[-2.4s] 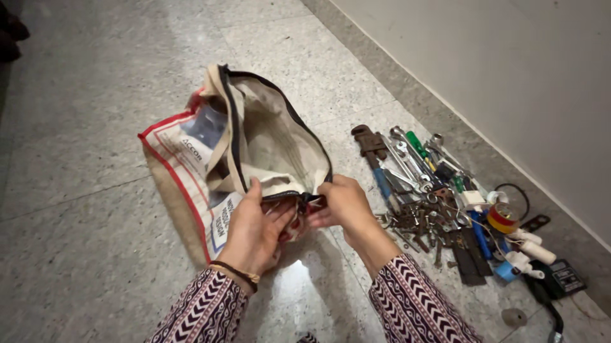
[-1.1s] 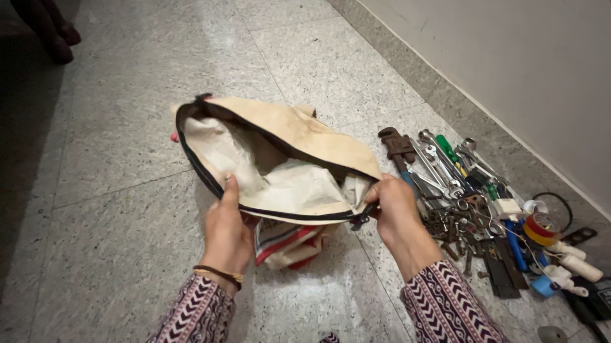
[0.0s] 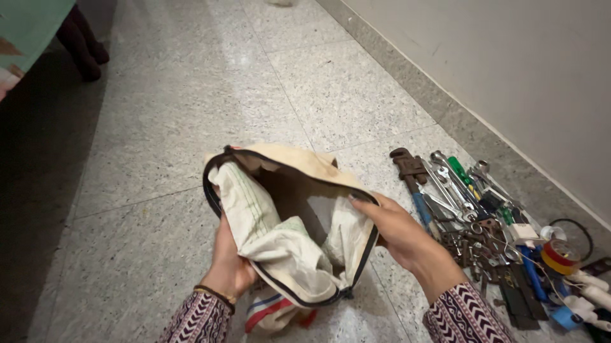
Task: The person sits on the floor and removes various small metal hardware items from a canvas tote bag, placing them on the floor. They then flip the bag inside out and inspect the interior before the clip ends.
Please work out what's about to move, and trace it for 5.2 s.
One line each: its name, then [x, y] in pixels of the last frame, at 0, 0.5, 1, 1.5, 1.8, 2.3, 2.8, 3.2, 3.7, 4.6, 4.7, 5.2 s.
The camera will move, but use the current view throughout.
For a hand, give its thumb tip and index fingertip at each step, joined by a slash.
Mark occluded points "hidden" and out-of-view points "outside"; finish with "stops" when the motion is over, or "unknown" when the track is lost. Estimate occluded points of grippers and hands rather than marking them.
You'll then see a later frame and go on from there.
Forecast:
beige canvas tote bag with red trim: [289, 229] [297, 241] [304, 237] [301, 202] [316, 183] [289, 181] [310, 202] [359, 213] stops
left hand: [228, 202]/[261, 196] [245, 209]/[279, 214] [255, 186]/[270, 194] [267, 151]/[279, 148] [286, 121]/[298, 118] [285, 147]/[275, 142] [279, 235]/[245, 211] [299, 283]/[260, 245] outside outside outside [592, 163]/[497, 119]
right hand: [357, 201]/[347, 200] [347, 193]/[351, 205] [365, 189]/[346, 200] [385, 167]/[359, 181] [413, 151]/[407, 159] outside [559, 175]/[525, 179] outside unknown

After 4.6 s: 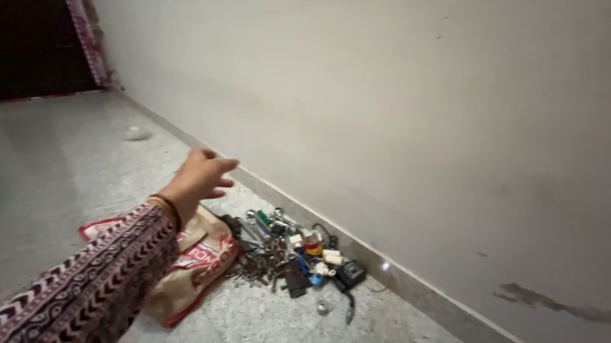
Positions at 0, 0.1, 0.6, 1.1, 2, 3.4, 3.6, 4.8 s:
beige canvas tote bag with red trim: [189, 262] [189, 262] [189, 262] [218, 244] [128, 263] [136, 282] [143, 273] [111, 264]
left hand: [233, 163]/[216, 158] [238, 165]/[217, 159] [203, 181]/[186, 174] [202, 223]/[191, 213] [121, 250]/[127, 251] [57, 242]/[79, 248] [61, 241]/[73, 246] [70, 279]/[106, 281]
right hand: [498, 294]/[496, 277] [484, 287]/[482, 269] [372, 251]/[370, 230] [252, 239]/[254, 225] [134, 268]/[128, 245] [155, 278]/[162, 274] [107, 306]/[113, 284] [135, 274]/[125, 266]

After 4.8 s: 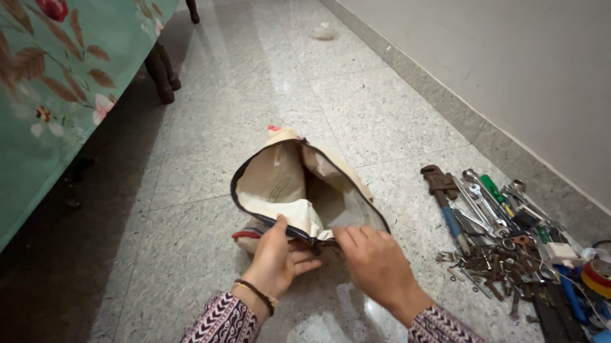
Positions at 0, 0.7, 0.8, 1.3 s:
beige canvas tote bag with red trim: [305, 198] [298, 210] [300, 214] [299, 203]
left hand: [280, 217]/[308, 228] [238, 208]/[270, 199] [232, 201]/[268, 191] [212, 197]/[252, 175]
right hand: [350, 248]/[340, 232] [342, 264]/[348, 240] [365, 243]/[388, 215] [376, 225]/[364, 222]

